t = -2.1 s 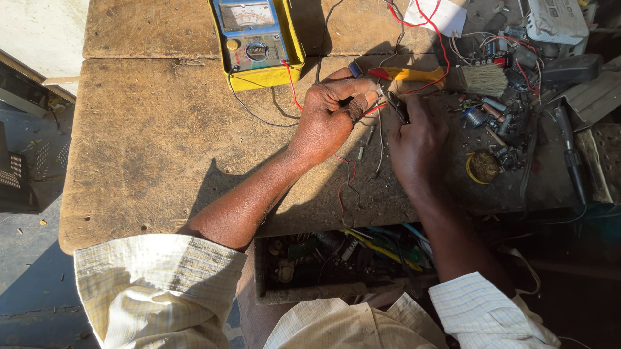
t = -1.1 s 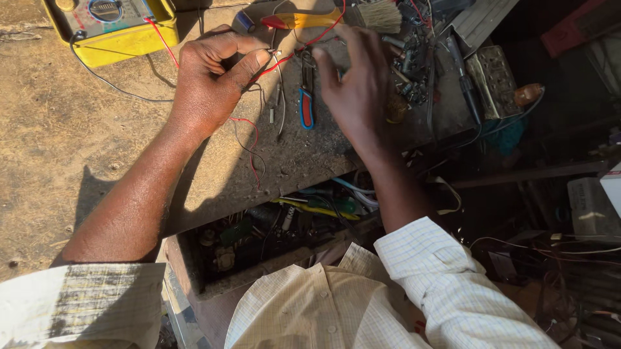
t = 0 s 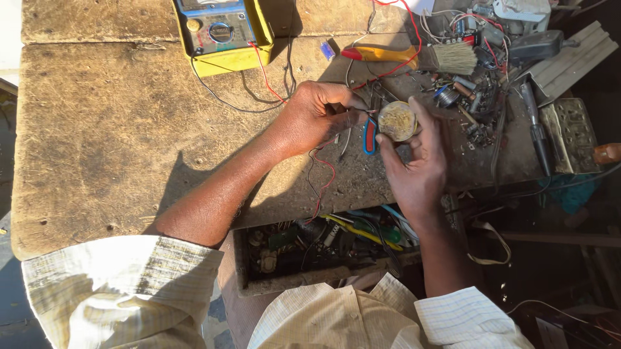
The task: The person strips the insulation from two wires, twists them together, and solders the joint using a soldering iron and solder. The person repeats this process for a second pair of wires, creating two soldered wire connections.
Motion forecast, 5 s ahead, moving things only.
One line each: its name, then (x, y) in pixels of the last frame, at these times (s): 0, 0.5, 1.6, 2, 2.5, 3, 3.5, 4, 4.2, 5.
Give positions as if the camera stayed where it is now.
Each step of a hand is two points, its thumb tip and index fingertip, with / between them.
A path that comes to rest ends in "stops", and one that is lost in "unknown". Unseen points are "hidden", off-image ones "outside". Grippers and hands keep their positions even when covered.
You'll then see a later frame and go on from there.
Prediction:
small round yellow flux tin: (398, 121) (380, 123) (380, 120) (383, 119) (376, 122) (397, 117) (444, 143) stops
soldering iron with black handle: (537, 131) (537, 131) (537, 131) (537, 131) (537, 131) (537, 131) (537, 131) (538, 133) (537, 133) (517, 196)
thin red and black wire pair: (315, 158) (316, 162) (316, 162) (313, 162) (314, 163) (309, 162) (316, 156) (307, 154) (305, 150) (313, 149)
left hand: (360, 119)/(361, 119) (358, 121)/(361, 115) (360, 120)/(361, 117) (357, 122)/(351, 118) (355, 124)/(349, 119) (347, 122)/(341, 121) (350, 104)/(344, 108) (344, 103)/(343, 104) (346, 99)/(343, 101) (354, 105)/(347, 110)
right hand: (382, 139)/(414, 97) (369, 137)/(393, 97) (367, 137)/(394, 99) (371, 134)/(398, 99) (365, 136)/(388, 102) (379, 134)/(416, 102) (441, 154)/(475, 136) (539, 174)/(558, 166) (538, 171)/(553, 164) (554, 217)/(556, 208)

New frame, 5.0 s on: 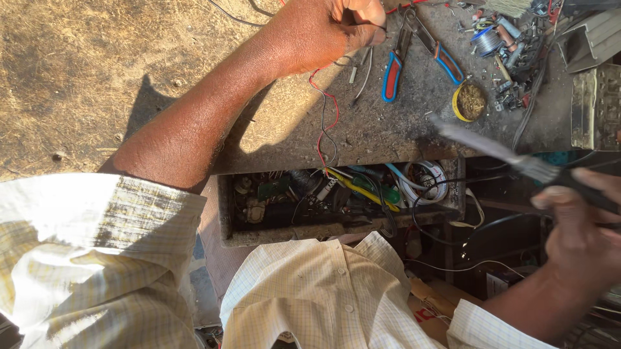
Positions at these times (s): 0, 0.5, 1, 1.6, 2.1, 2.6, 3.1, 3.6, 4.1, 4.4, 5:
soldering iron with black handle: (534, 169) (473, 156) (472, 157) (485, 147) (489, 123) (479, 125) (475, 126) (473, 126) (470, 123) stops
thin red and black wire pair: (319, 88) (321, 90) (321, 90) (321, 93) (319, 102) (318, 103) (316, 104) (317, 105) (322, 102) stops
left hand: (378, 37)/(367, 42) (375, 40)/(373, 39) (379, 40)/(373, 46) (373, 36)/(372, 43) (389, 59)/(392, 58) (391, 62)/(395, 59) (390, 63)/(395, 60) (392, 64)/(392, 62) (392, 59)/(394, 54) (398, 56)/(391, 55) (397, 57)/(385, 56)
right hand: (563, 194)/(570, 185) (498, 166)/(515, 155) (491, 170)/(508, 163) (509, 154)/(521, 147) (519, 132)/(510, 127) (506, 131)/(499, 127) (503, 131)/(495, 131) (499, 130)/(492, 131) (498, 129)/(490, 131) stops

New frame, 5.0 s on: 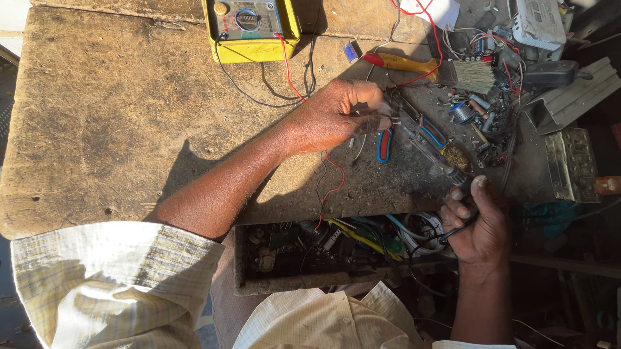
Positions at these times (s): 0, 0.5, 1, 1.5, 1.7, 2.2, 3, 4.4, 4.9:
left hand: (387, 127)/(377, 126) (381, 122)/(363, 121) (383, 124)/(377, 127) (382, 126)/(380, 127) (381, 125)/(379, 127) (383, 128)/(378, 127) (383, 126)/(373, 125) (381, 126)/(384, 126) (383, 127)/(384, 127)

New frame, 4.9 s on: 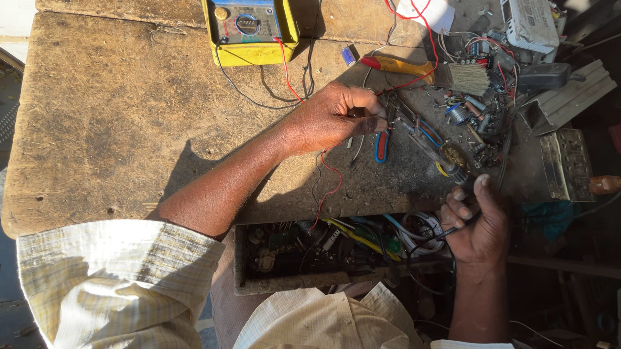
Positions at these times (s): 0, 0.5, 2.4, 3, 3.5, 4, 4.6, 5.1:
small round yellow flux tin: (450, 159) (450, 159) (450, 159) (450, 159) (450, 159) (450, 159) (457, 157) (397, 135)
soldering iron with black handle: (457, 174) (592, 191) hidden hidden hidden (539, 156) stops
left hand: (380, 128)/(381, 128) (370, 124)/(364, 128) unknown
right hand: (487, 180)/(478, 185) (612, 217)/(602, 216) unknown

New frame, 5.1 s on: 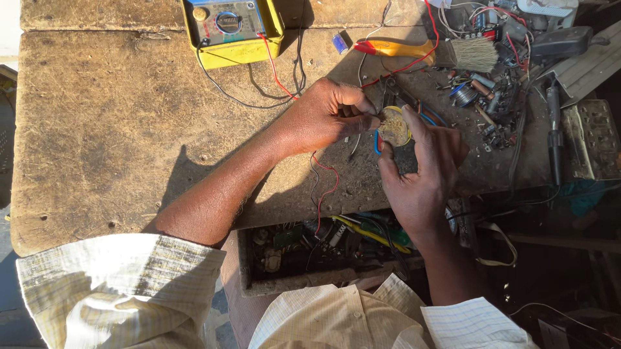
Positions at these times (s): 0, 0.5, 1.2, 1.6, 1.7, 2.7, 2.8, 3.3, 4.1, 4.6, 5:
small round yellow flux tin: (394, 126) (387, 130) (460, 151) stops
soldering iron with black handle: (555, 137) (555, 137) (555, 137) (556, 139) (554, 139) (550, 176) (518, 175) (473, 160) (463, 159) stops
thin red and black wire pair: (317, 163) (317, 165) (320, 149) (313, 149) (314, 148) (331, 164) stops
left hand: (373, 125)/(370, 123) (372, 127)/(366, 126) (365, 97)/(368, 94) (361, 101)/(362, 100) (362, 101)/(361, 99) (361, 111)/(364, 111) (363, 112)/(364, 111) (375, 119)/(359, 120) (374, 120)/(363, 122) (373, 117)/(359, 119) (364, 117)/(364, 117)
right hand: (387, 145)/(409, 107) (383, 150)/(396, 116) (471, 172)/(507, 155) (561, 186)/(580, 184) (557, 182)/(576, 174) (577, 190)/(573, 189) (546, 180)/(539, 182) (504, 163)/(496, 164) (495, 164)/(489, 161) stops

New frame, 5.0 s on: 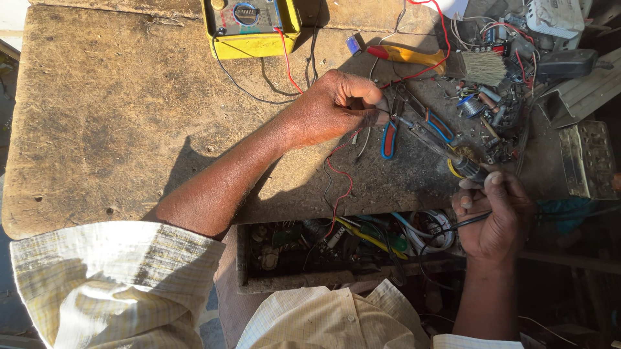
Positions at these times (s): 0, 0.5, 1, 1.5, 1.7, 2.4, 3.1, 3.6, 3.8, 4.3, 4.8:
soldering iron with black handle: (469, 169) (469, 169) (467, 170) (467, 170) (467, 170) (517, 172) (589, 177) (575, 171) (568, 167) (547, 158) (547, 158)
thin red and black wire pair: (331, 165) (329, 166) (329, 165) (330, 165) (328, 165) (332, 160) (331, 147) (339, 145) (336, 145) (348, 143) (356, 125)
left hand: (373, 120)/(372, 120) (372, 115)/(377, 116) (373, 114)/(376, 116) (374, 113)/(377, 116) (372, 116)/(379, 117) (376, 102)/(381, 105) (369, 84)/(367, 89) (362, 85)/(356, 95) (357, 88)/(351, 99) (359, 74)/(352, 85) (335, 44)/(342, 51)
right hand: (495, 176)/(488, 174) (499, 177)/(488, 175) (495, 178)/(487, 173) (496, 179)/(486, 181) (497, 179)/(487, 178) (549, 194)/(530, 198) (600, 189)/(609, 181) (541, 183)/(540, 181) (407, 219)/(414, 207) (348, 225)/(341, 217) (386, 219)/(391, 219)

